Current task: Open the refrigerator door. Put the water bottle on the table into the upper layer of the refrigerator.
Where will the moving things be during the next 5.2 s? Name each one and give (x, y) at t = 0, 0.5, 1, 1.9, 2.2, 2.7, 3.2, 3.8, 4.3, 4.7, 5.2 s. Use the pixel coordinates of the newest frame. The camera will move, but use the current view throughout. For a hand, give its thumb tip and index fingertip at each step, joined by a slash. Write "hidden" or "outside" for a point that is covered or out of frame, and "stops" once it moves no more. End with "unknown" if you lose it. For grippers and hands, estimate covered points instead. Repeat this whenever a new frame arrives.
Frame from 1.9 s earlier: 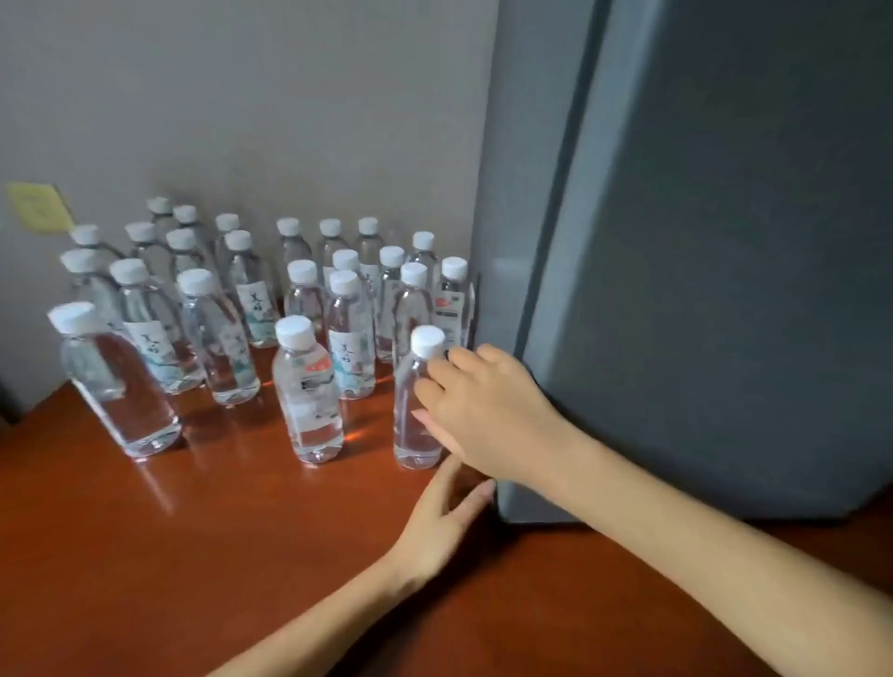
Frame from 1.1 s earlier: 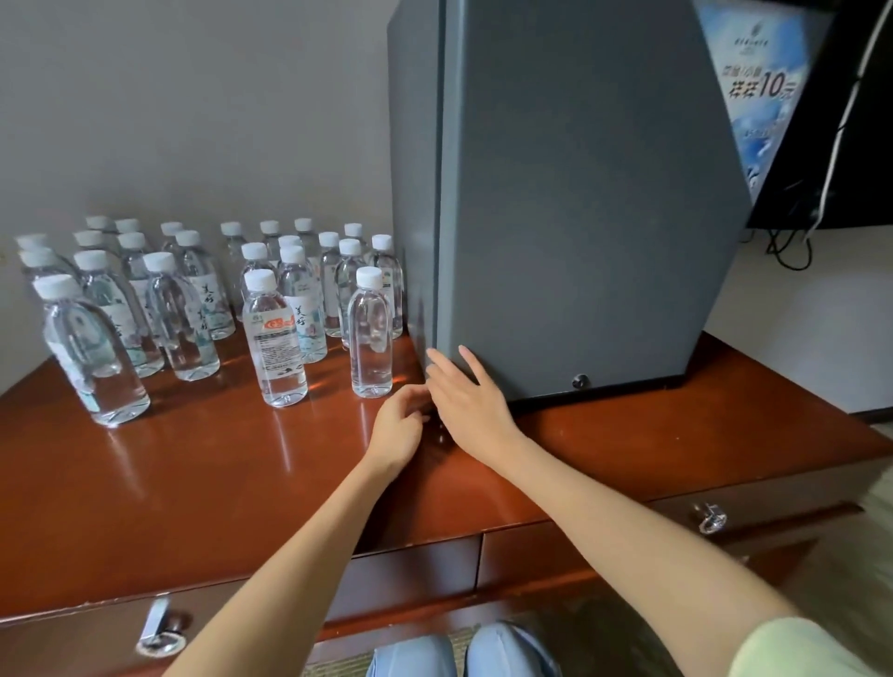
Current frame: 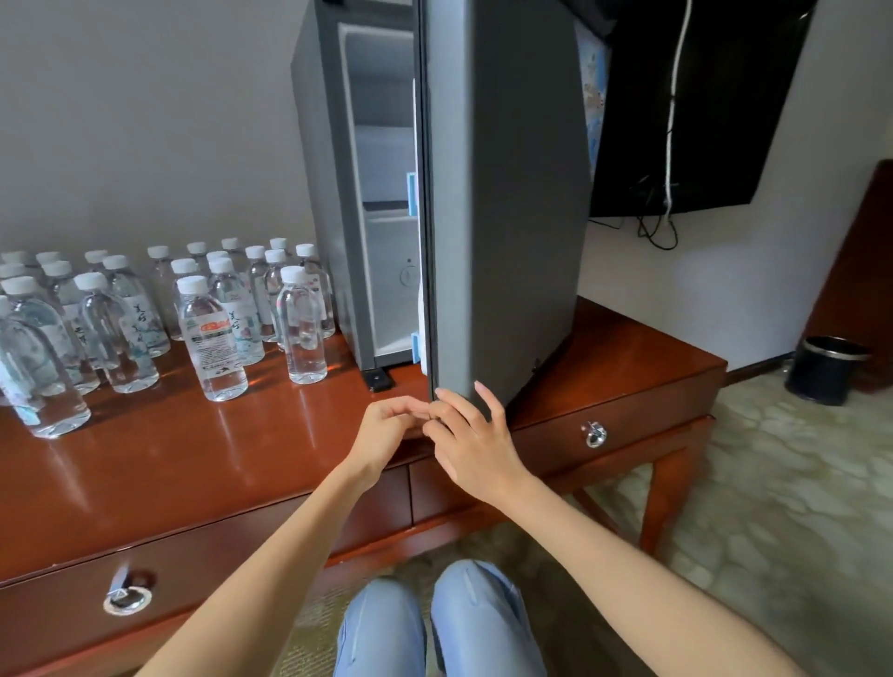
dark gray mini-fridge door: (502, 195) (542, 203) (663, 225) (733, 192) (733, 185) (717, 189) (717, 184) (704, 186) stops
left hand: (414, 425)/(434, 418) (503, 428)/(520, 436) (643, 454)/(660, 450) (664, 363)/(694, 340) (643, 343)/(694, 321) (679, 330)/(722, 288) (681, 335)/(717, 291) (635, 362)/(670, 332) (511, 373)/(536, 352) (339, 411)/(362, 397) (214, 444)/(227, 414)
right hand: (442, 424)/(434, 420) (532, 439)/(519, 442) (719, 479)/(689, 461) (770, 391)/(769, 372) (795, 344)/(779, 328) (736, 320)/(728, 312) (731, 328)/(727, 304) (676, 342)/(667, 330) (566, 353)/(556, 344) (417, 387)/(407, 380) (301, 390)/(300, 384)

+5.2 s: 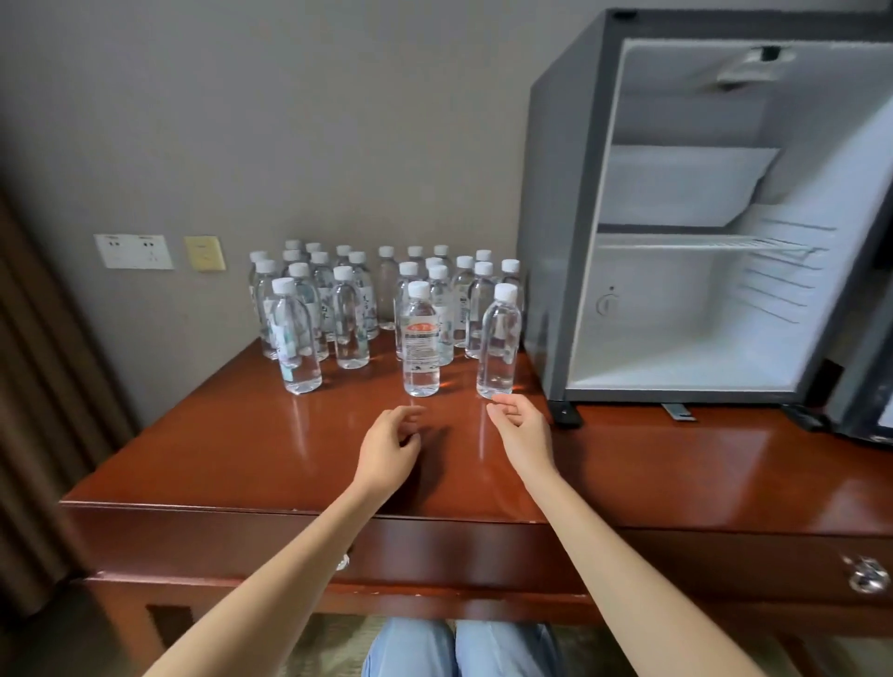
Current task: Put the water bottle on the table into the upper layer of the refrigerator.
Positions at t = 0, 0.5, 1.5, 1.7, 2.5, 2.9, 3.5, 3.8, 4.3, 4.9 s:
clear water bottle with white cap: (420, 341) (420, 341) (430, 350) (430, 348) (434, 353) (427, 368) (452, 392) (510, 401) (624, 399) (651, 367)
left hand: (409, 439)/(423, 414) (410, 384)/(399, 359) (412, 351)/(426, 358) (414, 347)/(421, 364) (427, 356)/(428, 354) (428, 376)/(427, 372) (455, 410)/(455, 397) (518, 422)/(515, 402) (626, 422)/(618, 394) (618, 376)/(632, 365)
right hand: (490, 409)/(490, 402) (431, 379)/(437, 365) (427, 344)/(434, 351) (432, 343)/(429, 353) (449, 335)/(425, 344) (438, 356)/(426, 374) (457, 403)/(451, 398) (518, 417)/(505, 410) (624, 417)/(607, 407) (644, 388)/(636, 383)

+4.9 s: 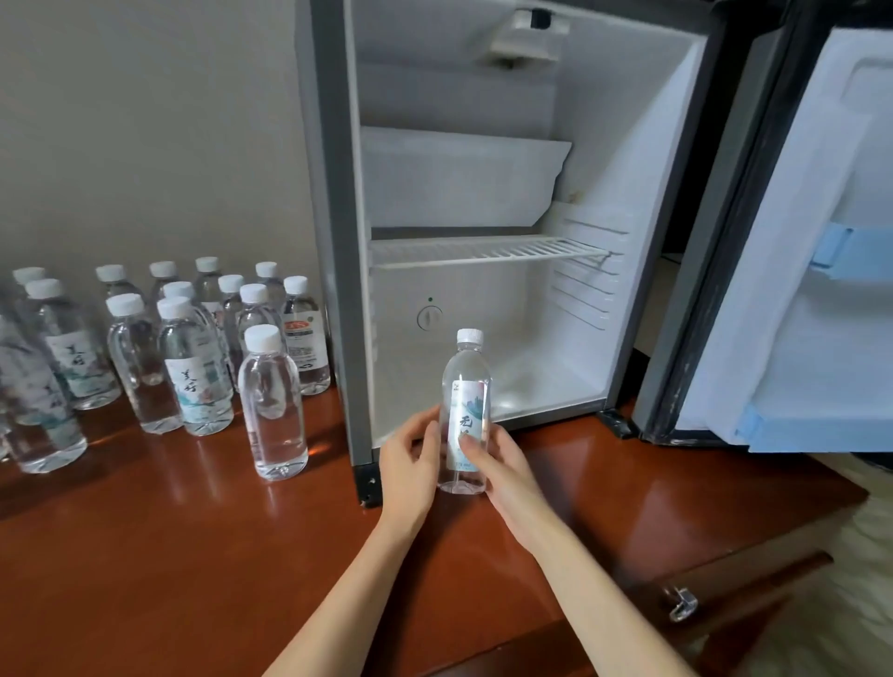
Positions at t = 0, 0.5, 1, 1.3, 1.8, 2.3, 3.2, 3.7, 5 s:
clear water bottle with white cap: (466, 412) (470, 409) (480, 330) (457, 193) (404, 161) (392, 164) (388, 165) (385, 172) (385, 172)
left hand: (432, 425)/(448, 407) (413, 437)/(442, 414) (420, 444)/(432, 432) (422, 448)/(434, 428) (422, 447)/(434, 427) (423, 451)/(436, 429) (423, 449)/(435, 427) (415, 458)/(432, 428) (231, 439)/(242, 410)
right hand: (460, 440)/(457, 424) (461, 435)/(464, 423) (459, 367)/(468, 351) (435, 253)/(453, 228) (394, 212)/(406, 192) (381, 211)/(398, 205) (381, 211)/(390, 210) (436, 272)/(422, 270) (249, 446)/(298, 415)

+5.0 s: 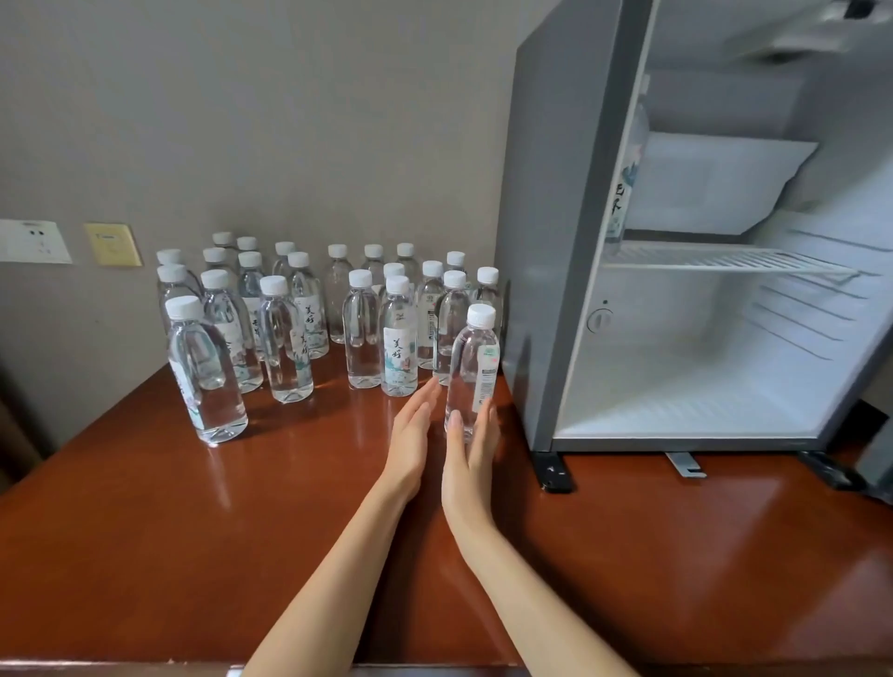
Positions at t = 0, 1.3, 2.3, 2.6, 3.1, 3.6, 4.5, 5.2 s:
clear water bottle with white cap: (473, 374) (471, 373) (462, 398) (466, 415) (489, 458) (600, 501) (684, 436) (691, 424)
left hand: (431, 404)/(438, 380) (452, 385)/(463, 377) (443, 392)/(449, 395) (446, 413)/(454, 415) (459, 458)/(471, 455) (551, 506)/(566, 484) (610, 454)/(637, 426) (604, 452)/(613, 411)
right hand: (452, 413)/(487, 394) (498, 362)/(469, 366) (452, 387)/(449, 386) (455, 407)/(452, 405) (483, 452)/(474, 438) (591, 487)/(571, 474) (666, 431)/(660, 427) (668, 426)/(669, 428)

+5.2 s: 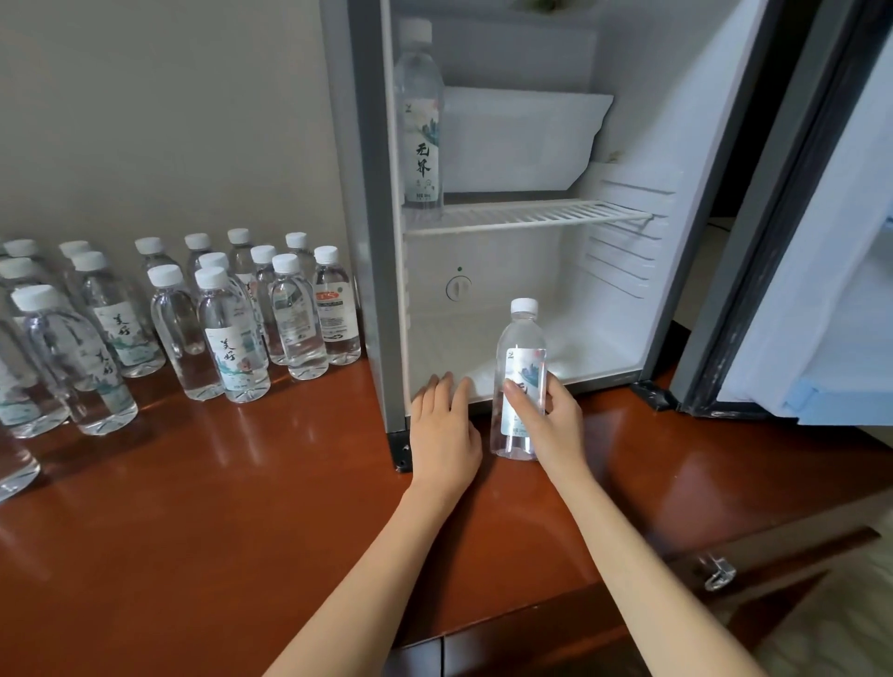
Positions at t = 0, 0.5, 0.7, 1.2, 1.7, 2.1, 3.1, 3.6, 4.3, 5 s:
clear water bottle with white cap: (520, 380) (511, 272) (520, 128) (483, 116) (471, 121) (472, 120) (467, 121) (443, 152) stops
left hand: (459, 420)/(465, 377) (461, 424)/(464, 380) (463, 423)/(467, 375) (461, 434)/(464, 388) (462, 426)/(465, 377) (464, 420)/(466, 370) (464, 418)/(464, 368) (462, 427)/(471, 383) (306, 473)/(321, 441) (181, 502)/(196, 465)
right hand: (505, 385)/(512, 385) (482, 299)/(535, 249) (488, 176)/(550, 126) (464, 158)/(505, 114) (456, 179)/(491, 136) (459, 185)/(494, 140) (450, 180)/(486, 142) (490, 221)/(515, 182) (400, 433)/(396, 436) (258, 446)/(274, 434)

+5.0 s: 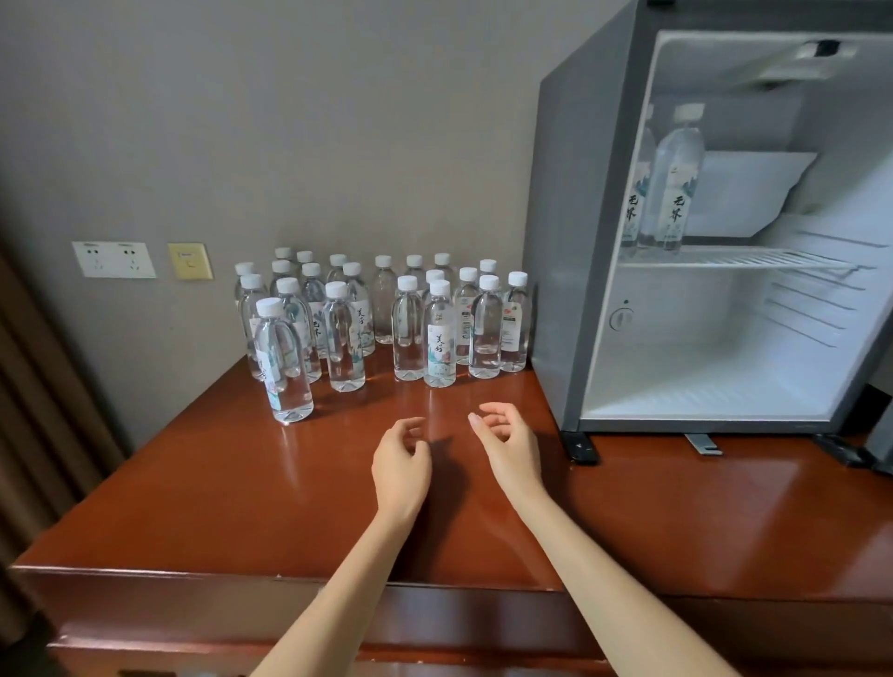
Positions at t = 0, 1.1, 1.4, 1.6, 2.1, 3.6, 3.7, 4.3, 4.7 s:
clear water bottle with white cap: (486, 328) (487, 322) (488, 324) (488, 333) (486, 358) (501, 403) (501, 403) (565, 432) (674, 439)
left hand: (415, 445)/(424, 421) (446, 391)/(455, 366) (448, 391)/(454, 366) (449, 389)/(453, 365) (459, 380)/(472, 370) (495, 455)/(482, 418) (496, 455)/(482, 417) (555, 501)/(536, 440) (657, 509)/(643, 445)
right hand: (471, 415)/(480, 410) (462, 350)/(505, 344) (468, 350)/(503, 346) (473, 360)/(505, 348) (475, 393)/(494, 368) (501, 431)/(498, 418) (502, 431)/(497, 417) (555, 465)/(559, 438) (657, 469)/(657, 442)

